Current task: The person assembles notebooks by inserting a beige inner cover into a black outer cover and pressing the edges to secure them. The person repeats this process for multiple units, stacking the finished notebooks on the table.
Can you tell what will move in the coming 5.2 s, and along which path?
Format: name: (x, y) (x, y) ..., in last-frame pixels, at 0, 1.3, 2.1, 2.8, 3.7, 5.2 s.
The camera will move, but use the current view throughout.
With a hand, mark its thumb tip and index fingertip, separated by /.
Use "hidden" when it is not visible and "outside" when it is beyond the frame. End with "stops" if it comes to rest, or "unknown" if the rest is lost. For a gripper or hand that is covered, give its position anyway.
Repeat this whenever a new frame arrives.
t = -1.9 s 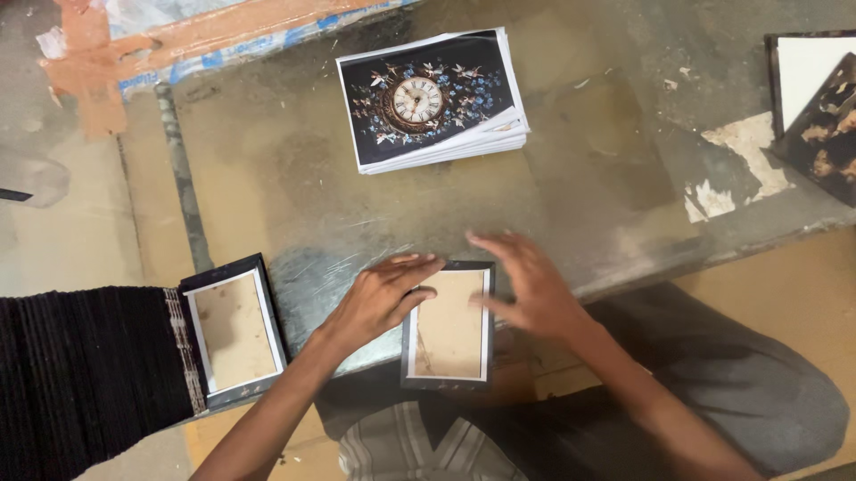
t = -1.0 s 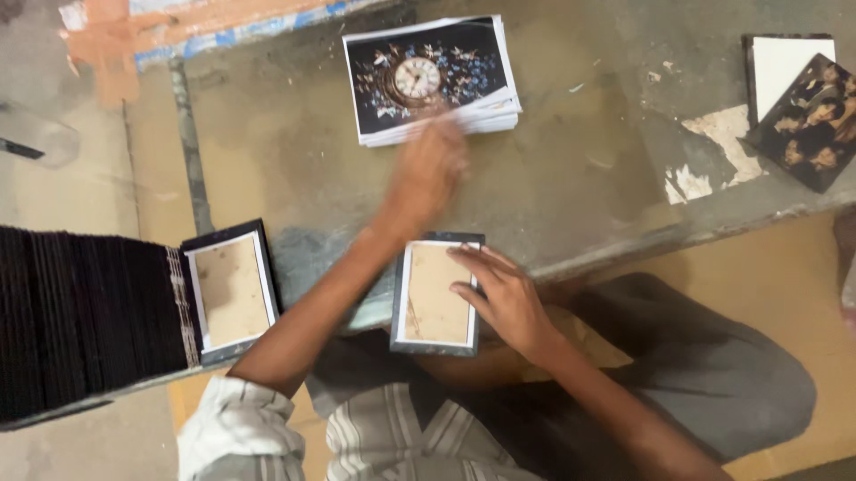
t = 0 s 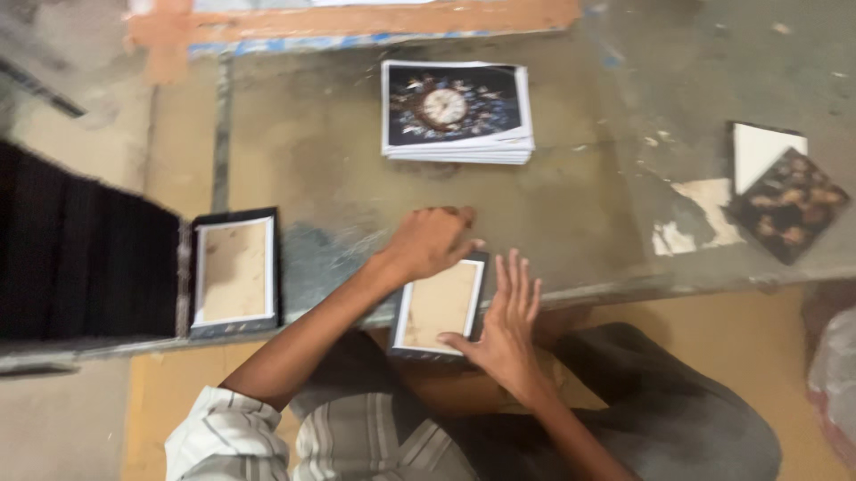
black clock-print notebook cover: (439, 307) (250, 271) stops
black clock-print notebook cover: (453, 107) (453, 107) (464, 125) (507, 104) (528, 162) (487, 292)
left hand: (484, 229)/(468, 222) (390, 229)/(384, 194) (519, 136)/(512, 124) (540, 97)/(540, 56) (545, 48)/outside (450, 289)/(464, 278)
right hand: (439, 338)/(506, 259) (474, 310)/(476, 276) (444, 287)/(450, 245) (557, 168)/(609, 124) (559, 202)/(544, 128) (504, 290)/(498, 263)

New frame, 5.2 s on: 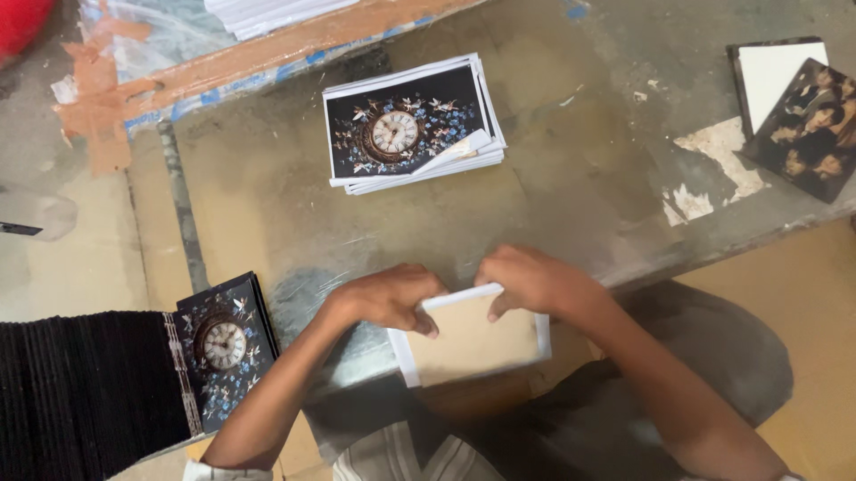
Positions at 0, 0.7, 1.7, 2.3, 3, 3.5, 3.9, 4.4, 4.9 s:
black clock-print notebook cover: (471, 334) (452, 284) (458, 291) (417, 292) (411, 304) (417, 305) (424, 309) (468, 366) (489, 312)
left hand: (431, 339)/(445, 319) (410, 277)/(418, 242) (459, 274)/(441, 241) (417, 310)/(366, 261) (410, 326)/(365, 273) (382, 287)/(343, 250) (386, 304)/(389, 320) (434, 349)/(477, 266) (453, 296)/(457, 270)
right hand: (492, 321)/(481, 287) (487, 260)/(468, 237) (471, 308)/(511, 220) (454, 306)/(477, 226) (427, 325)/(432, 265) (421, 323)/(444, 246) (462, 319)/(468, 267) (481, 354)/(476, 326) (517, 294)/(520, 268)

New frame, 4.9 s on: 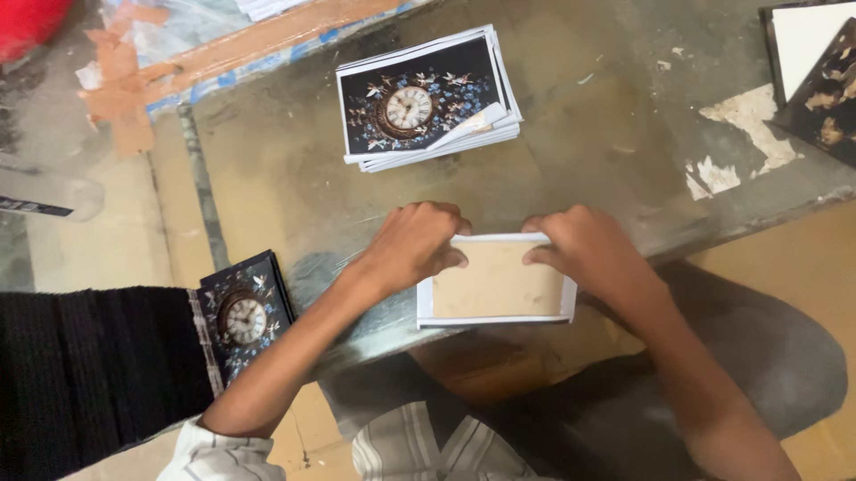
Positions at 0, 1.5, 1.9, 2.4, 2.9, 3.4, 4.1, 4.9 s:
black clock-print notebook cover: (496, 279) (481, 272) (488, 268) (485, 272) (484, 275) (482, 289) (490, 281) (487, 287)
left hand: (461, 263)/(464, 237) (454, 261)/(460, 236) (457, 280)/(484, 235) (479, 287)/(489, 258) (426, 284)/(383, 236) (452, 276)/(440, 301) (444, 225)/(466, 234) (456, 231)/(463, 229)
right hand: (526, 262)/(530, 236) (490, 291)/(489, 238) (492, 283)/(492, 254) (508, 298)/(556, 226) (505, 301)/(568, 235) (515, 282)/(594, 198) (543, 218)/(522, 235) (535, 239)/(520, 231)

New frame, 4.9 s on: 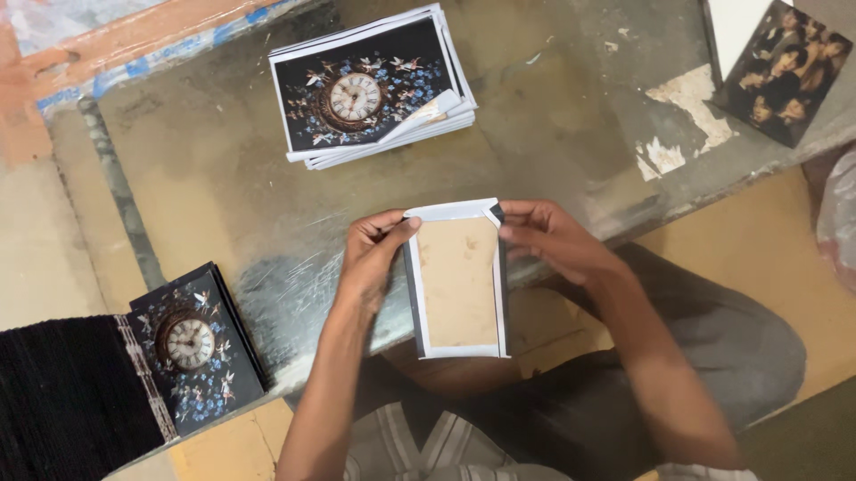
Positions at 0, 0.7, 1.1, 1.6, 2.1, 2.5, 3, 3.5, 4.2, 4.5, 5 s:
black clock-print notebook cover: (456, 279) (458, 289) (464, 287) (463, 306) (468, 298) (462, 289) (481, 167) (418, 249) (400, 270) (395, 294) (398, 315)
left hand: (418, 223)/(426, 220) (441, 264)/(445, 224) (443, 224)/(446, 220) (481, 210)/(500, 201) (548, 193)/(566, 174) (495, 212)/(464, 210) (428, 243)/(426, 212) (354, 210)/(389, 215) (362, 230)/(368, 222) (357, 242)/(360, 231) (381, 284)/(391, 260)
right hand: (501, 225)/(485, 218) (489, 239)/(492, 216) (480, 270)/(476, 221) (479, 280)/(505, 230) (475, 266)/(547, 198) (470, 311)/(526, 209) (573, 206)/(635, 144) (481, 184)/(448, 199) (446, 205)/(435, 200) (428, 232)/(426, 219) (419, 303)/(407, 240)

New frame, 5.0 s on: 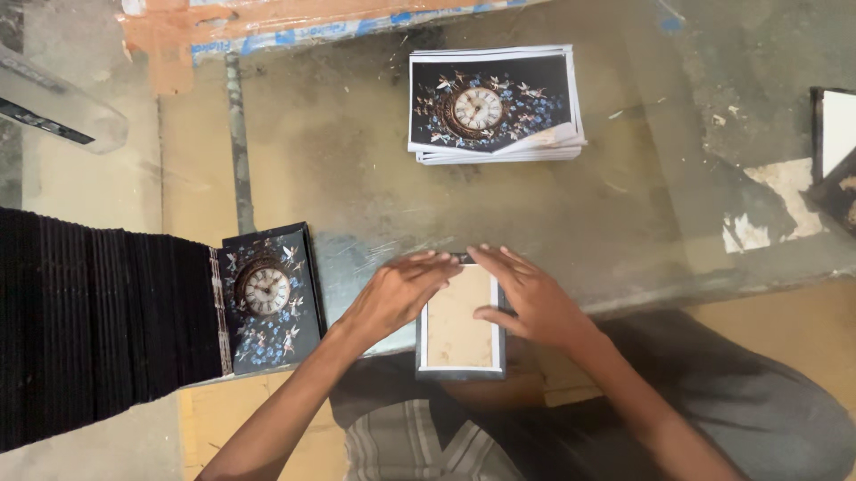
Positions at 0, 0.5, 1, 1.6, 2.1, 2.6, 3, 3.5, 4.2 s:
black clock-print notebook cover: (460, 315) (454, 310) (458, 318) (447, 306) (442, 299) (268, 312) (268, 312) (254, 312) (254, 312)
black clock-print notebook cover: (491, 103) (491, 103) (491, 103) (491, 103) (491, 103) (491, 103) (491, 103) (478, 90) (493, 110)
left hand: (441, 285)/(456, 264) (458, 172)/(460, 151) (506, 189)/(527, 155) (468, 252)/(450, 224) (440, 260)/(425, 259) (294, 354)/(255, 341) (346, 340)/(288, 301) (484, 168)/(495, 105) (526, 188)/(534, 121)
right hand: (476, 310)/(479, 249) (470, 306)/(471, 265) (469, 303)/(532, 241) (455, 330)/(501, 246) (472, 314)/(519, 242) (509, 270)/(511, 238) (488, 276)/(493, 247) (504, 240)/(524, 185) (549, 204)/(588, 152)

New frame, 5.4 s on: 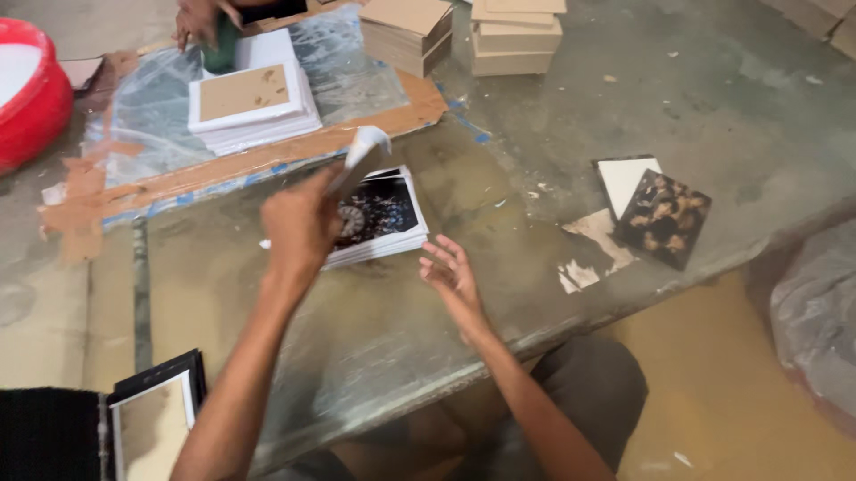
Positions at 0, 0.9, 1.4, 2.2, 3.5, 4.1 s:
black clock-print notebook cover: (345, 180) (383, 375) (370, 366) (354, 366) (358, 362) (361, 365)
left hand: (338, 200)/(346, 170) (347, 360)/(340, 332) (331, 355)/(317, 339) (305, 361)/(306, 354) (304, 361)/(307, 348) (304, 363)/(307, 347)
right hand: (426, 275)/(443, 234) (403, 349)/(393, 333) (384, 343)/(382, 292) (347, 375)/(333, 345) stops

